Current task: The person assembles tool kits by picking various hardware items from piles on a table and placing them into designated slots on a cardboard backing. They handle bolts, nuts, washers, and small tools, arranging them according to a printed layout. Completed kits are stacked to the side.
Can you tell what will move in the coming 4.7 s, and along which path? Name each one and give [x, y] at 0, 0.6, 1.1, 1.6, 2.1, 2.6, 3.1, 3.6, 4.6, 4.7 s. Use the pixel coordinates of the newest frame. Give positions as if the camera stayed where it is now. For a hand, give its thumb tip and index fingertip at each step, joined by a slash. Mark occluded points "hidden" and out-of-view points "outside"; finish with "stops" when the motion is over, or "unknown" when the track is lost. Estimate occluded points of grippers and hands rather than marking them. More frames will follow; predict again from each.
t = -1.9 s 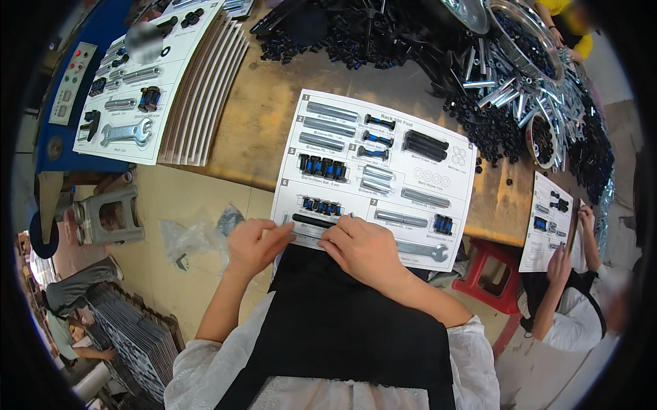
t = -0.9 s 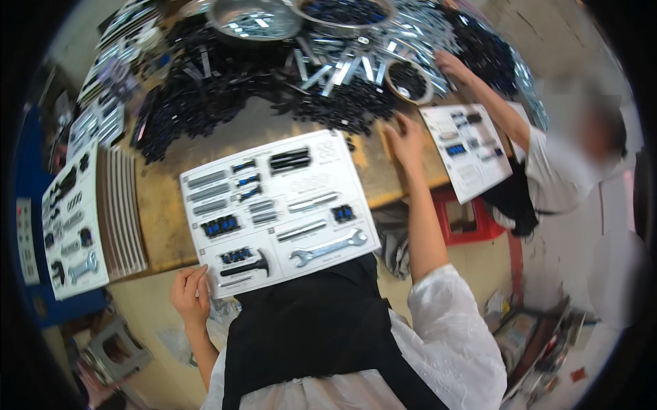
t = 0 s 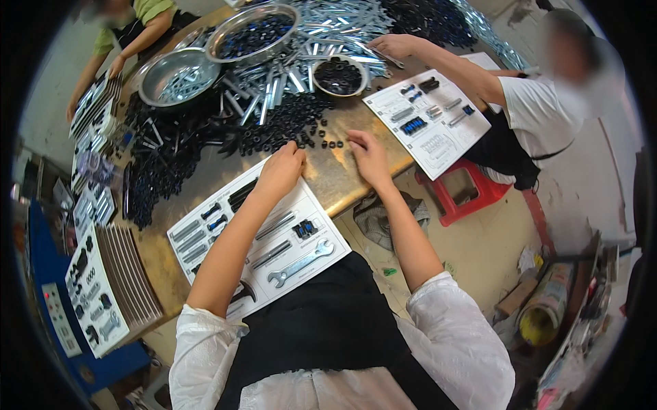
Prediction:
pair of black nuts: hidden hidden [323, 167] [298, 164] [273, 173] stops
pair of black nuts: hidden hidden [341, 159] [326, 159] [281, 170] stops
bunch of black washers: hidden hidden hidden hidden hidden hidden hidden [345, 71] [268, 214] [268, 214]
left hand: [300, 165]/[302, 160] [316, 161]/[320, 157] [323, 173]/[330, 156] [303, 173]/[303, 163] [275, 183]/[273, 165] [209, 206]/[205, 187] [167, 277]/[166, 271] [172, 278]/[173, 273] stops
right hand: [353, 142]/[349, 131] [319, 145]/[322, 141] [340, 166]/[340, 151] [329, 168]/[324, 154] [288, 178]/[278, 165] [349, 86]/[343, 75] [341, 87]/[341, 78] [346, 75]/[345, 70] [270, 211]/[270, 204] [270, 210]/[269, 204]

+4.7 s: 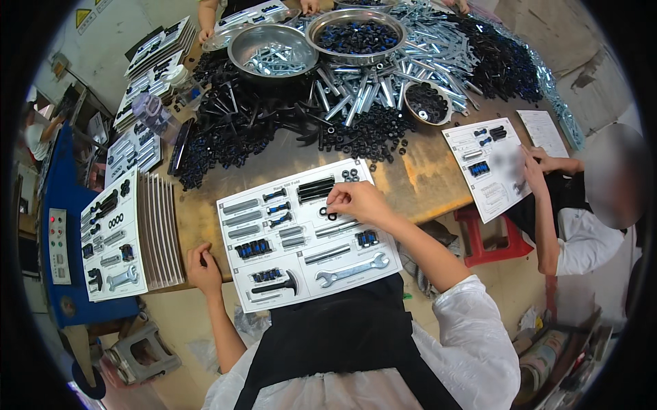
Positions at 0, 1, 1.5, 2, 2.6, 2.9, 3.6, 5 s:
left hand: [204, 251]/[207, 245] [203, 251]/[206, 246] [203, 253]/[207, 247] [206, 237]/[204, 228] [332, 216]/[337, 211] [330, 218]/[338, 211] [307, 224]/[317, 216] [234, 293]/[230, 277]
right hand: [331, 210]/[331, 203] [354, 210]/[356, 202] [366, 196]/[370, 189] [391, 178]/[377, 170] [370, 212]/[352, 206] [369, 212]/[350, 206] [354, 214]/[335, 213] [381, 180]/[378, 176]

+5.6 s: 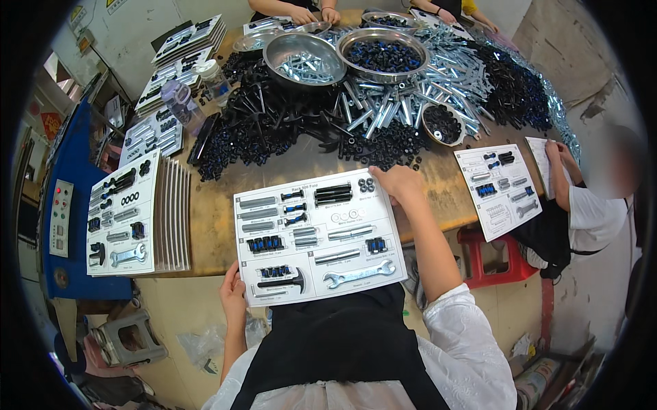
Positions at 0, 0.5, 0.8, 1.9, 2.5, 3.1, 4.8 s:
white printed hardware kit card: [319, 236] [319, 238] [321, 236] [222, 216] [125, 212] [113, 229] [115, 225]
left hand: [242, 283]/[238, 261] [238, 276]/[236, 261] [237, 272]/[234, 252] [166, 260]/[161, 235] [92, 245]/[91, 229] [77, 254]/[77, 239] [137, 279]/[139, 272]
right hand: [374, 166]/[391, 193] [382, 204]/[382, 201] [380, 208]/[375, 201] [362, 121]/[349, 113] [194, 154]/[189, 149] [152, 188]/[152, 184] [506, 217]/[500, 212]

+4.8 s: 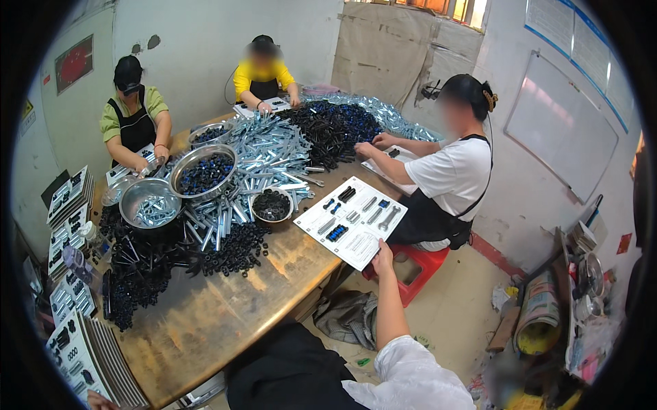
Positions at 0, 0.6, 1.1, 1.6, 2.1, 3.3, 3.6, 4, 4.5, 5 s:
white printed hardware kit card: [351, 220] [350, 230] [328, 276] [276, 320] [238, 344] [241, 342] [236, 343] stops
left hand: [105, 406]/[104, 401] [197, 358]/[201, 358] [306, 329]/[317, 339] [245, 373]/[251, 383] [208, 397]/[216, 409] [202, 398]/[213, 394] [195, 397]/[206, 395] [192, 404]/outside [157, 370]/[172, 376] [160, 372]/[175, 377]
right hand: [380, 237]/[374, 237] [377, 244]/[375, 239] [355, 298]/[355, 291] [299, 364]/[290, 361] [271, 395]/[258, 393] [316, 325]/[310, 321] [310, 328]/[306, 324] [301, 301]/[298, 300] [244, 219]/[248, 205] [240, 218]/[246, 196]

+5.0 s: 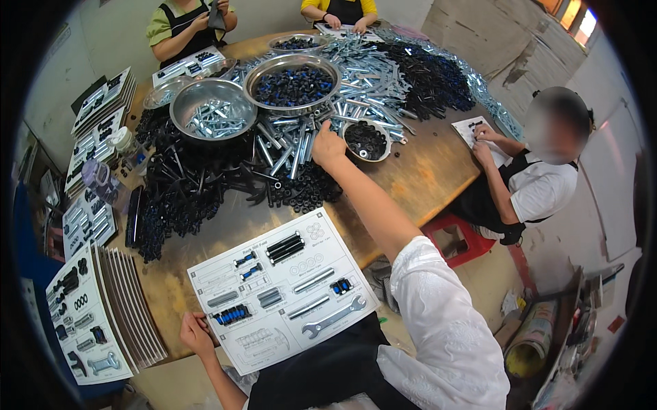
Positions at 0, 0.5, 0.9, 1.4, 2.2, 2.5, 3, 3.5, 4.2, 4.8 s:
bunch of silver metal rods: [320, 125] [373, 192] [353, 217] [263, 262] [222, 288] [219, 286] [222, 275] [216, 278] stops
left hand: [186, 313]/[202, 319] [184, 314]/[199, 318] [174, 315]/[192, 317] [260, 284]/[254, 270] [213, 293]/[212, 282] [209, 292]/[209, 280] [214, 275]/[214, 267] [183, 316]/[186, 311] [190, 323]/[197, 323] [189, 325]/[198, 327]
right hand: [318, 144]/[330, 121] [368, 201]/[369, 193] [349, 224]/[346, 215] [261, 268]/[248, 246] [278, 253]/[267, 244] [288, 257]/[278, 255] [297, 260]/[289, 262] [258, 111]/[251, 100] [290, 85]/[284, 78] [281, 87]/[275, 83]

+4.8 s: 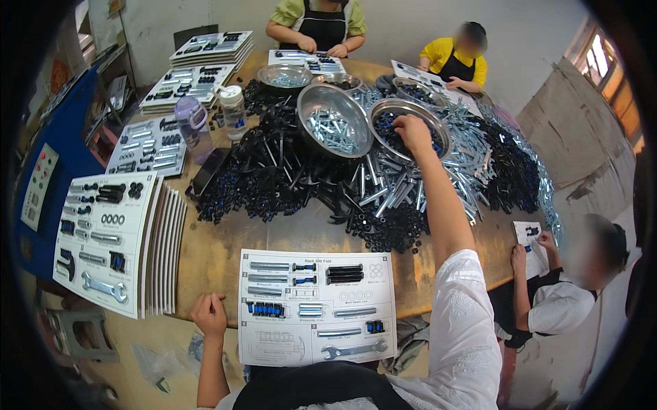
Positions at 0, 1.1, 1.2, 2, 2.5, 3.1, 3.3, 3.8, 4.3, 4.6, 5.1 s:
black bolt with blue band: [397, 127] [308, 293] [309, 293] [303, 290] stops
short black and blue screws: hidden hidden hidden hidden hidden hidden [268, 211] [231, 243] [231, 243] [231, 242] [263, 329]
short black and blue screws: hidden hidden hidden hidden hidden hidden [282, 208] [280, 214] [261, 227] [258, 230] [267, 335]
left hand: [213, 294]/[219, 298] [292, 298]/[292, 288] [292, 298]/[292, 288] [294, 295]/[297, 286] [298, 292]/[295, 287] [269, 210]/[260, 204] [267, 209]/[260, 208] [228, 243]/[225, 239] [229, 241]/[224, 243] [228, 241]/[223, 242] [260, 328]/[259, 323]
right hand: [398, 130]/[395, 124] [308, 298]/[307, 285] [308, 299]/[307, 286] [310, 294]/[311, 286] [309, 291]/[310, 285] [289, 214]/[290, 206] [284, 214]/[285, 205] [280, 218]/[282, 210] [266, 232]/[267, 226] [261, 233]/[267, 228] [268, 340]/[271, 334]

